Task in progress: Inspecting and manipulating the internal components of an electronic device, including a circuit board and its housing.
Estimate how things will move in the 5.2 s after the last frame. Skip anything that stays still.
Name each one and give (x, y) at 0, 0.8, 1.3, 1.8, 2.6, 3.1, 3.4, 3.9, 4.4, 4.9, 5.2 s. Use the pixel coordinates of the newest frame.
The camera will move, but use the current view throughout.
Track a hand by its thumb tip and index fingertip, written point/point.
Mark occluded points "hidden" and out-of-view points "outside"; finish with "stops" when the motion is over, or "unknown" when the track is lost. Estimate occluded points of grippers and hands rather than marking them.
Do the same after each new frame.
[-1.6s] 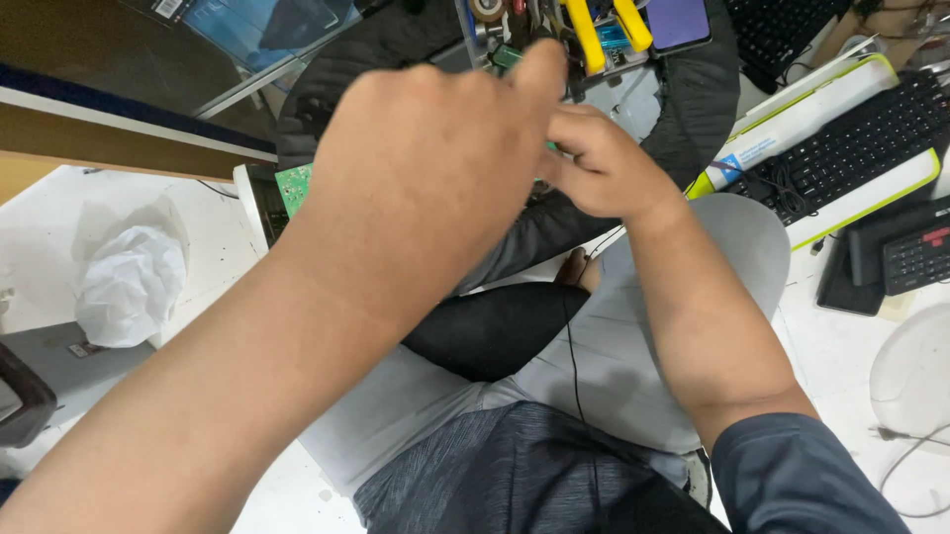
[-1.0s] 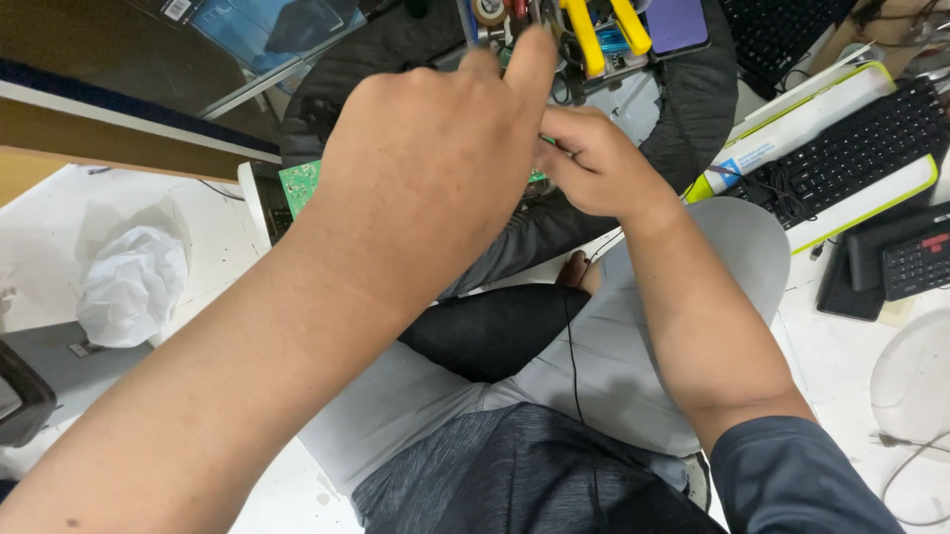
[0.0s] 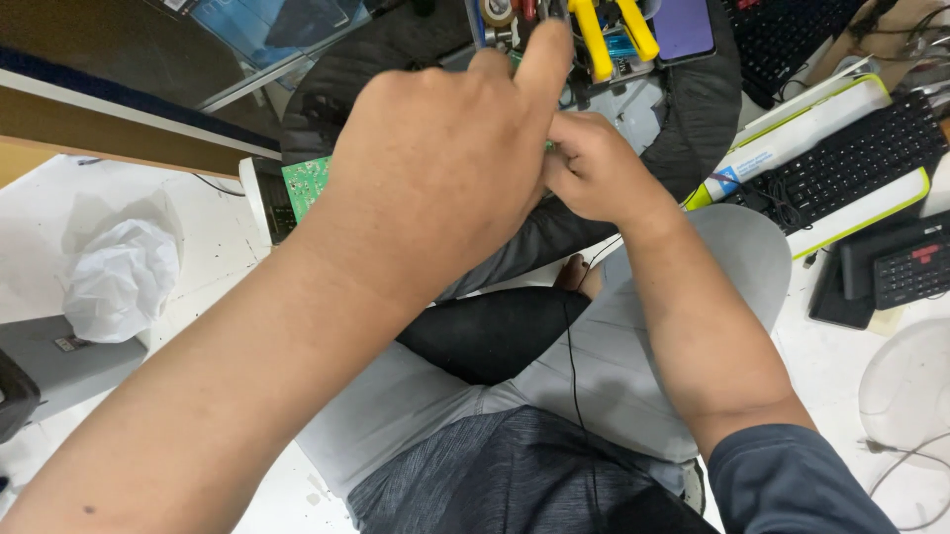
dark-handled screwdriver: hidden hidden hidden (539, 108) (499, 157) (295, 180) (275, 283) (353, 300) (370, 308) (355, 313) (361, 311)
left hand: (510, 132)/(541, 31) (489, 108)/(540, 24) (466, 116)/(478, 126) (539, 168)/(522, 57) (539, 160)/(511, 143) (319, 133)/(341, 146) (269, 242)/(301, 257) (345, 279)/(354, 291) (362, 288)/(373, 295) (342, 292)/(358, 300) (358, 289)/(370, 297)
right hand: (557, 156)/(530, 153) (547, 149)/(545, 161) (506, 178)/(508, 139) (535, 154)/(529, 167) (523, 155)/(513, 135) (497, 169)/(503, 158) (494, 163)/(496, 161) (583, 79)/(580, 66) (502, 161)/(505, 153) (604, 88)/(608, 82) (594, 131)/(593, 126)

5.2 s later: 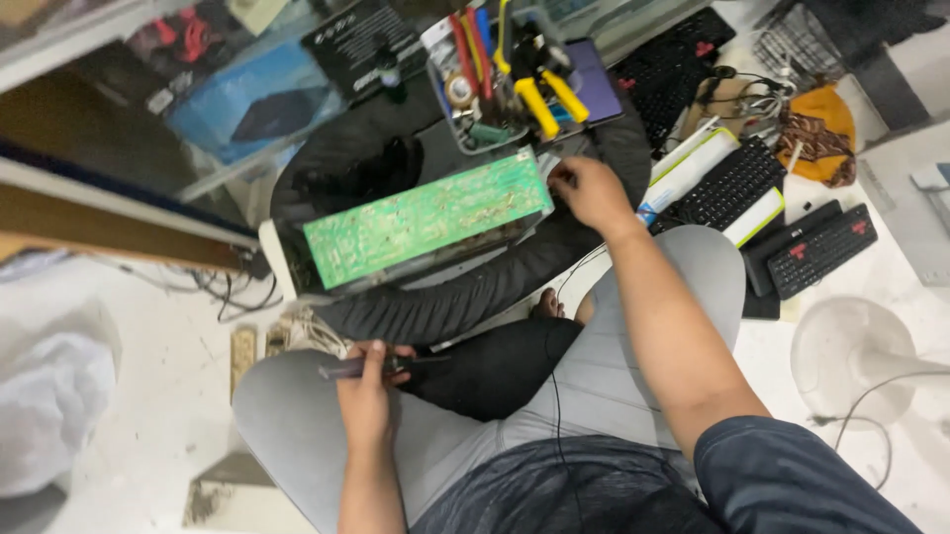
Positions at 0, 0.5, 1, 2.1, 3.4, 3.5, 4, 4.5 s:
open electronic device with green circuit board: (420, 227) (420, 227) (420, 227) (420, 227) (422, 219) (422, 220) (438, 213) (450, 204)
dark-handled screwdriver: (378, 366) (411, 338) (407, 321) (383, 308) (397, 302) stops
left hand: (377, 342)/(387, 350) (425, 323)/(429, 327) (374, 310)/(405, 309) (356, 303)/(349, 303) (339, 286)/(314, 211) (338, 289)/(313, 209) (409, 266)/(377, 179) (456, 240)/(452, 164)
right hand: (554, 183)/(552, 180) (552, 196)/(558, 188) (521, 187)/(515, 159) (477, 253)/(458, 160) (520, 219)/(498, 140) (522, 221)/(497, 143) (543, 234)/(539, 131) (524, 219)/(513, 136)

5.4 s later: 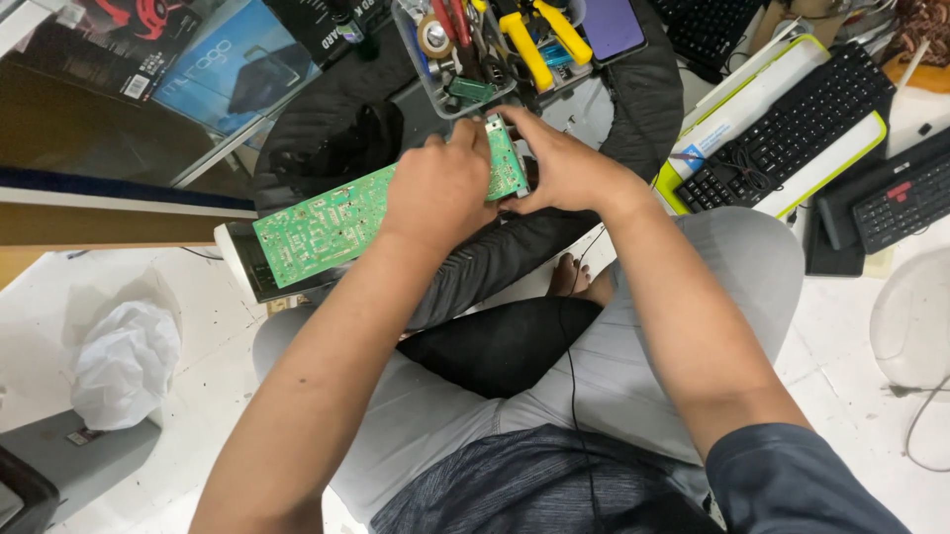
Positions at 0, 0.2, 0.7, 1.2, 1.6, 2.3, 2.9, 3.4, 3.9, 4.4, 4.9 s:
left hand: (488, 208)/(473, 124) (481, 205)/(473, 128) (496, 211)/(468, 129) (509, 202)/(474, 125) (500, 205)/(473, 128) (503, 200)/(463, 101) (252, 284)/(185, 237) (256, 287)/(206, 249) (237, 293)/(222, 265) (250, 284)/(242, 272) (248, 291)/(250, 264)
right hand: (502, 214)/(488, 110) (501, 213)/(488, 114) (498, 212)/(483, 107) (498, 210)/(493, 114) (502, 206)/(490, 113) (509, 206)/(505, 96) (421, 256)/(381, 158) (426, 233)/(375, 177) (523, 99)/(534, 42) (540, 186)/(542, 145) (517, 200)/(525, 143)

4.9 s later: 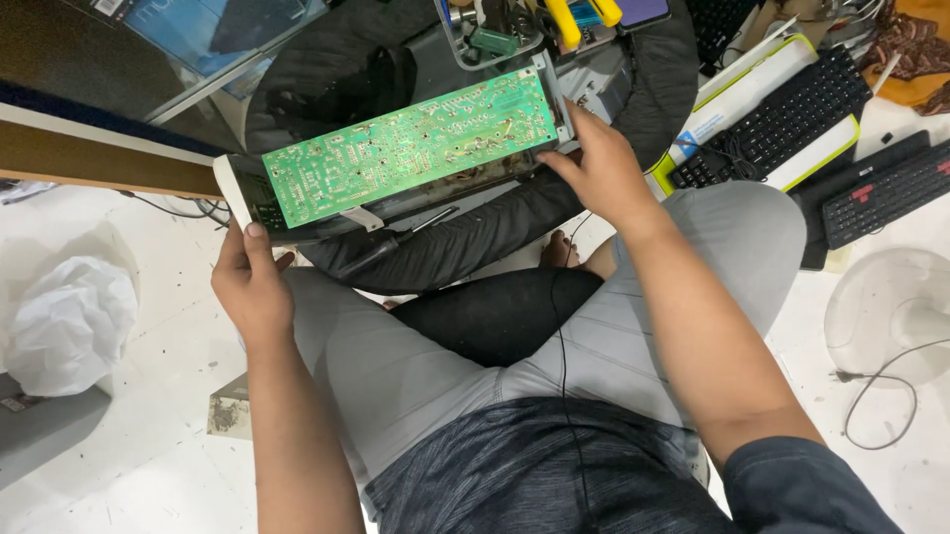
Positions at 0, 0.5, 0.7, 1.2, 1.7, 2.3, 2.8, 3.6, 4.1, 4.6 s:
open electronic device with green circuit board: (404, 154) (406, 154) (407, 151) (445, 137) (441, 141) (443, 143) (436, 139) (407, 153) (416, 155) (419, 149)
left hand: (251, 228)/(249, 202) (250, 230)/(259, 205) (270, 204)/(210, 171) (454, 180)/(447, 86) (451, 184)/(440, 97) (445, 183)/(444, 99) (455, 184)/(442, 96) (484, 243)/(497, 196) (340, 265)/(339, 264) (313, 255)/(299, 252)
right hand: (539, 155)/(553, 95) (561, 129)/(563, 69) (556, 132)/(557, 74) (560, 137)/(560, 71) (561, 141)/(571, 92) (555, 152)/(557, 115) (559, 168)/(571, 134) (560, 138)/(568, 104) (550, 168)/(580, 99) (480, 208)/(491, 95)

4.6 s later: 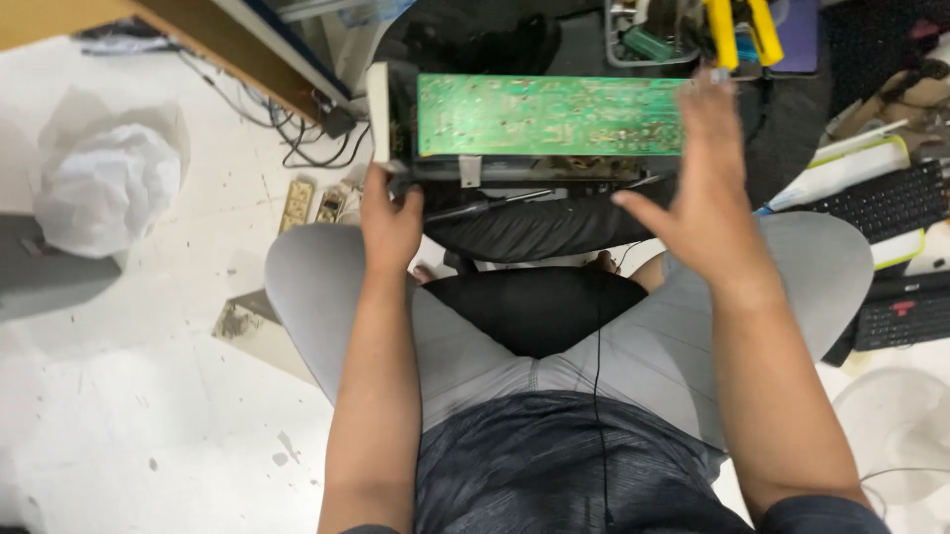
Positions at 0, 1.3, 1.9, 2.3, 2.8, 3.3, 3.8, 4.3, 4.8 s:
open electronic device with green circuit board: (552, 123) (526, 107) (527, 122) (548, 125) (556, 163) (545, 183) stops
left hand: (412, 191)/(401, 184) (407, 187)/(378, 137) (384, 82)/(362, 53) (399, 84)/(387, 76) (393, 138)/(385, 112) (392, 171)/(386, 149) (394, 166)/(390, 145) (391, 172)/(388, 148) (392, 178)/(388, 156)
right hand: (614, 194)/(682, 89) (558, 131)/(522, 58) (496, 168)/(498, 66) (747, 76)/(747, 56) (710, 155)/(711, 120) (696, 163)/(702, 145) (692, 160)/(731, 127) (525, 247)/(540, 180) (528, 237)/(535, 183)

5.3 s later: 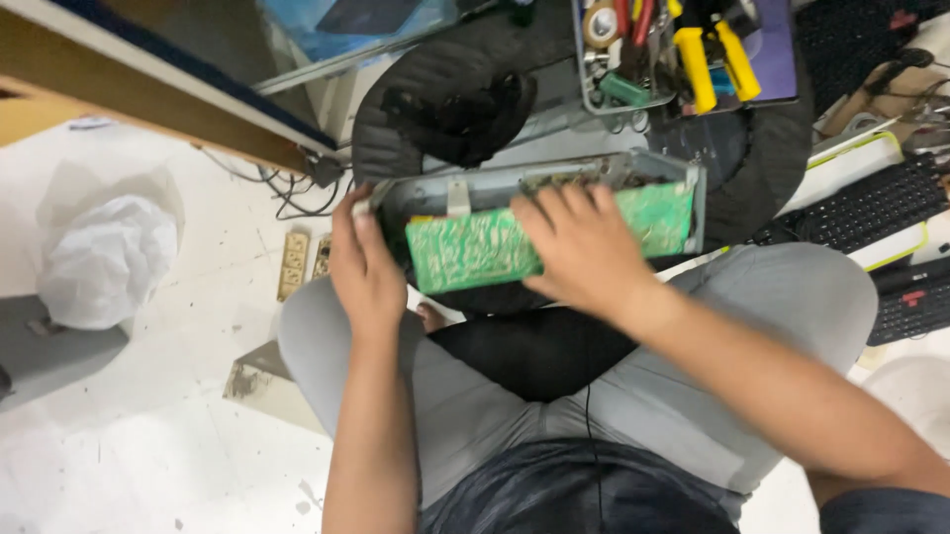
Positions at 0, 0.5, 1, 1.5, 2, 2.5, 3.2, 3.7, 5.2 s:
open electronic device with green circuit board: (527, 225) (526, 194) (531, 179) stops
left hand: (356, 213)/(359, 187) (348, 172)/(368, 162) (349, 166)/(366, 154) (315, 195)/(311, 168) (355, 276)/(372, 275) (370, 277)/(376, 264) (314, 268)/(321, 233) (349, 234)/(338, 198) (464, 291)/(448, 267)
right hand: (535, 280)/(514, 198) (535, 236)/(508, 157) (530, 225)/(502, 135) (692, 209)/(675, 198) (556, 297)/(548, 283) (444, 264)/(421, 236) (447, 298)/(425, 288) (435, 274)/(417, 231) (514, 338)/(502, 311)

